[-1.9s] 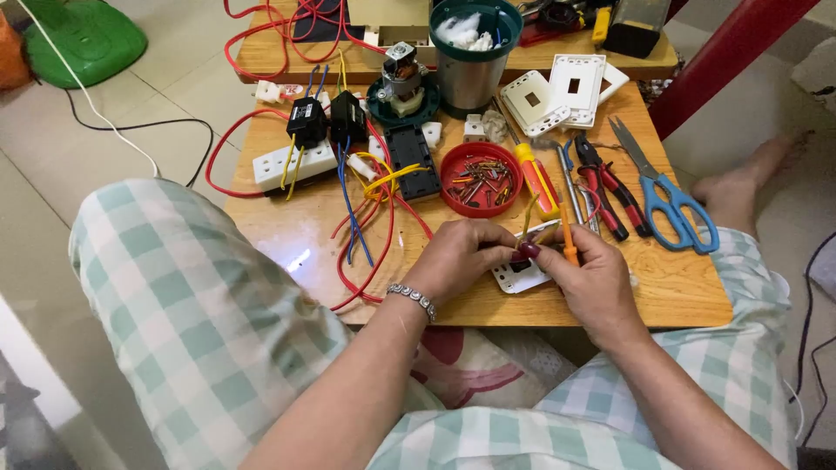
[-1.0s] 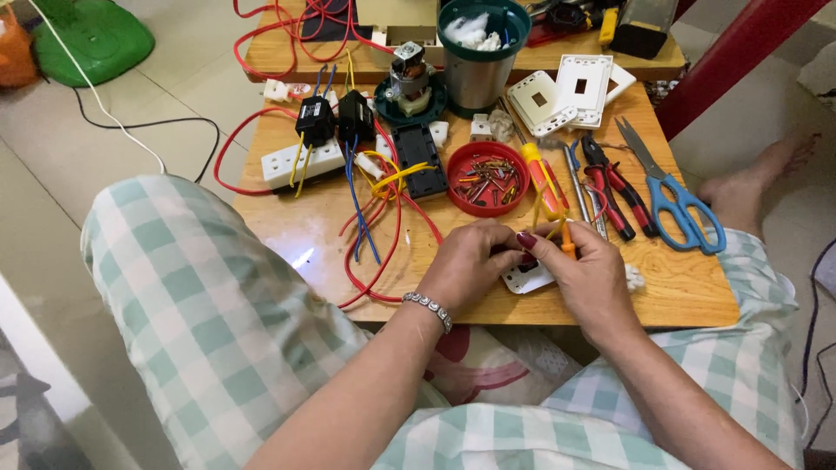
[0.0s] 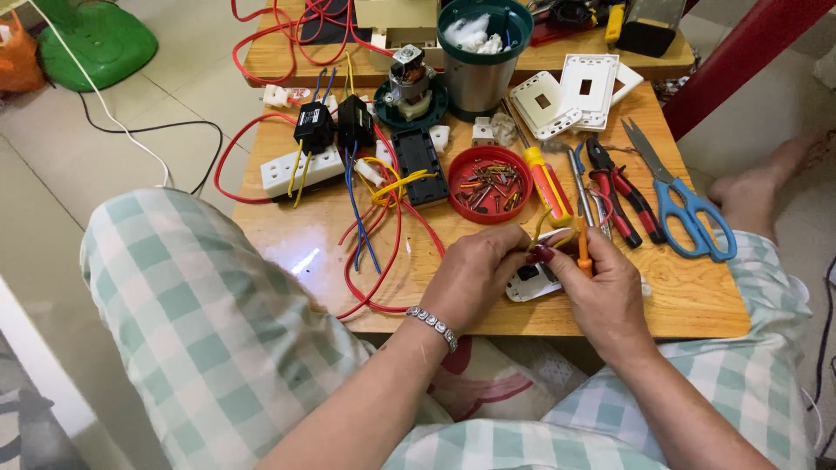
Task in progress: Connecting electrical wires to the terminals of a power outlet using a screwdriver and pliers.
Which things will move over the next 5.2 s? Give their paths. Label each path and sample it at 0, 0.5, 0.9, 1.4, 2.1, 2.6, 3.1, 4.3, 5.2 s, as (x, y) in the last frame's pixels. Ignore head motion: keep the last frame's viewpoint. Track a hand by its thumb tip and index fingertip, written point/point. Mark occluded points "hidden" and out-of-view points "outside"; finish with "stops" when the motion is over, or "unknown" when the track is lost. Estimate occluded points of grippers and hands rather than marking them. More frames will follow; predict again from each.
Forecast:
white power outlet with yellow wires: (534, 278) (535, 277) (538, 273) (516, 246) (523, 214) (522, 211) (525, 206) (545, 185) (496, 190)
thin orange screwdriver: (583, 248) (585, 248) (595, 245) (579, 253) (588, 263) (570, 277) (566, 278) (603, 256) (592, 251)
left hand: (520, 260)/(527, 254) (521, 261)/(529, 252) (520, 257)/(529, 247) (495, 210)/(508, 199) (460, 157)/(493, 187) (475, 165)/(506, 192) (489, 179)/(511, 194) (505, 198)/(497, 170) (502, 208)/(490, 190)
right hand: (545, 254)/(549, 247) (545, 256)/(551, 251) (548, 259)/(558, 235) (534, 281)/(561, 225) (554, 242)/(556, 248) (544, 242)/(544, 246) (548, 244)/(543, 247) (569, 234)/(575, 205) (555, 249)/(555, 224)

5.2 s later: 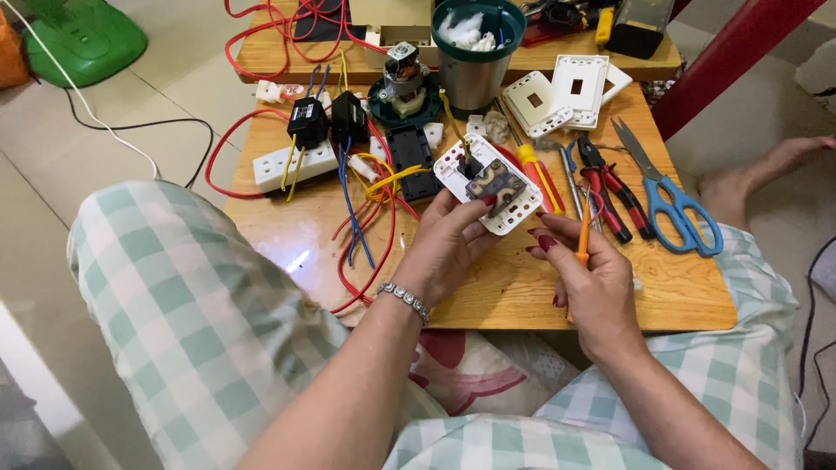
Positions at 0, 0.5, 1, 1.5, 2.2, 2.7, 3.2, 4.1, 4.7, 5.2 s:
thin orange screwdriver: (583, 244) (579, 243) (574, 242) (566, 244) (560, 245) (555, 243) stops
left hand: (494, 201)/(482, 185) (503, 210)/(487, 187) (501, 204)/(483, 183) (499, 203)/(481, 186) (491, 203)/(479, 188) (492, 205)/(480, 186) (494, 211)/(481, 186) (482, 185)/(474, 182) (467, 183)/(476, 196) (463, 180)/(476, 193)
right hand: (547, 242)/(546, 218) (546, 246)/(544, 225) (543, 252)/(537, 230) (536, 256)/(533, 234) (540, 266)/(541, 227) (536, 264)/(537, 230) (535, 264)/(533, 233) stops

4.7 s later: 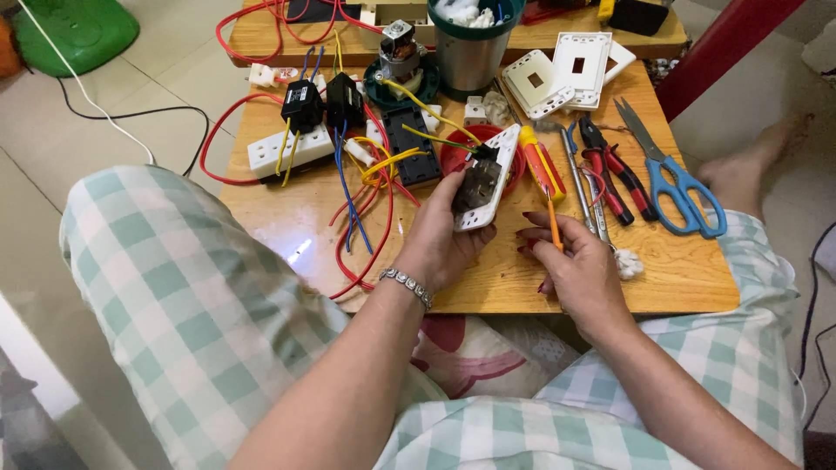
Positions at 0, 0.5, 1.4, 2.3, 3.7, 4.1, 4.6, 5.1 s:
thin orange screwdriver: (554, 227) (552, 227) (554, 220) (508, 219) (501, 230) (508, 237) (521, 259) (491, 233)
left hand: (464, 168)/(474, 181) (460, 165)/(474, 178) (482, 172)/(469, 160) (449, 159)/(452, 169) (460, 171)/(465, 172) (467, 167)/(471, 163) (456, 163)/(463, 161) (458, 166)/(463, 159)
right hand: (538, 250)/(533, 218) (539, 250)/(532, 222) (549, 246)/(552, 207) (526, 235)/(521, 224) (530, 246)/(508, 228) (530, 244)/(514, 229) (521, 237)/(505, 231) (508, 258)/(495, 235)

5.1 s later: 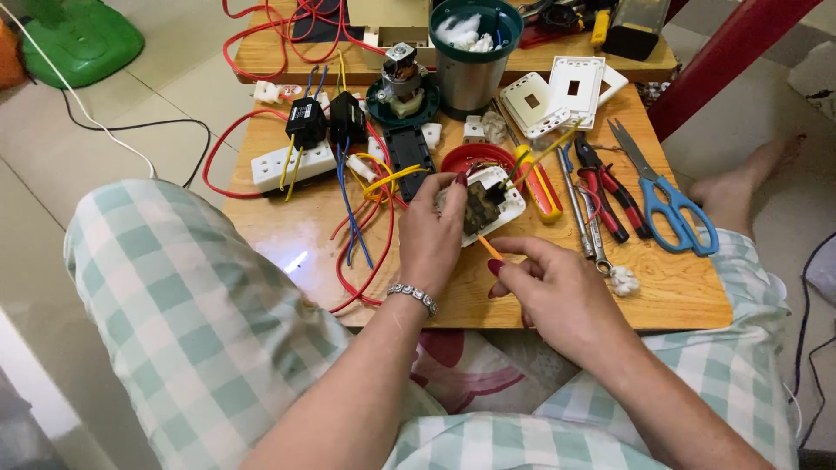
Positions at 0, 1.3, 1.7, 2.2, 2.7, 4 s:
thin orange screwdriver: (491, 249) (490, 241) (491, 241) (492, 244) (509, 228) (534, 246)
left hand: (459, 185)/(464, 178) (438, 187)/(452, 200) (443, 183)/(455, 191) (445, 184)/(456, 192) (448, 186)/(459, 199) (450, 181)/(468, 172)
right hand: (507, 274)/(494, 251) (517, 271)/(496, 240) (517, 272)/(498, 241) (519, 273)/(500, 246) (533, 264)/(514, 232) (539, 259)/(520, 230)

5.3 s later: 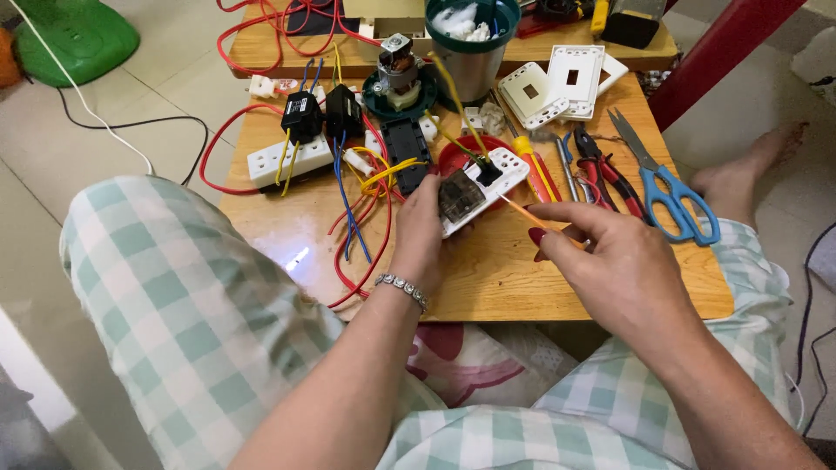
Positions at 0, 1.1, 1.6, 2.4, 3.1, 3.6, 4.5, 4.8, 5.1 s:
white power outlet with yellow wires: (479, 191) (484, 190) (487, 190) (493, 186) (495, 185) (501, 183) (497, 186) (483, 179) (469, 170)
left hand: (432, 177)/(456, 183) (437, 176)/(462, 183) (442, 177)/(467, 183) (447, 176)/(462, 172) (450, 169)/(462, 162) (452, 175)/(466, 167) (481, 181)/(471, 164) (466, 179)/(453, 171) (447, 166)/(438, 168)

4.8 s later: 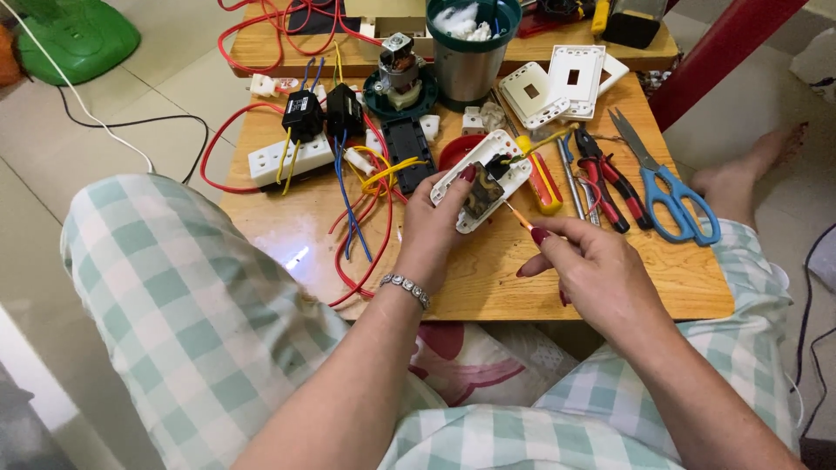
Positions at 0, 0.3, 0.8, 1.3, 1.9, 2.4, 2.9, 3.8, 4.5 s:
white power outlet with yellow wires: (483, 180) (469, 171) (425, 161) (415, 159) (434, 169) (443, 165) (440, 166) (443, 169) (447, 169)
thin orange screwdriver: (521, 219) (524, 222) (536, 220) (519, 213) (561, 198) (569, 192) (543, 217) (492, 192) (530, 188)
round red dish of screws: (464, 153) (464, 153) (464, 153) (484, 194) (486, 229) (486, 229) (492, 233) (478, 237) (487, 234)
left hand: (467, 180)/(453, 173) (448, 168)/(438, 169) (404, 167)/(396, 169) (399, 163)/(389, 167) (419, 168)/(409, 173) (415, 168)/(414, 171) (414, 168)/(414, 172) (423, 169)/(422, 174) (421, 167)/(421, 173)
right hand: (550, 244)/(534, 228) (552, 249)/(537, 229) (527, 242)/(520, 218) (512, 235)/(513, 221) (551, 218)/(549, 203) (556, 215)/(556, 213) (542, 237)/(540, 213) (491, 214)/(495, 208) (516, 209)/(515, 200)

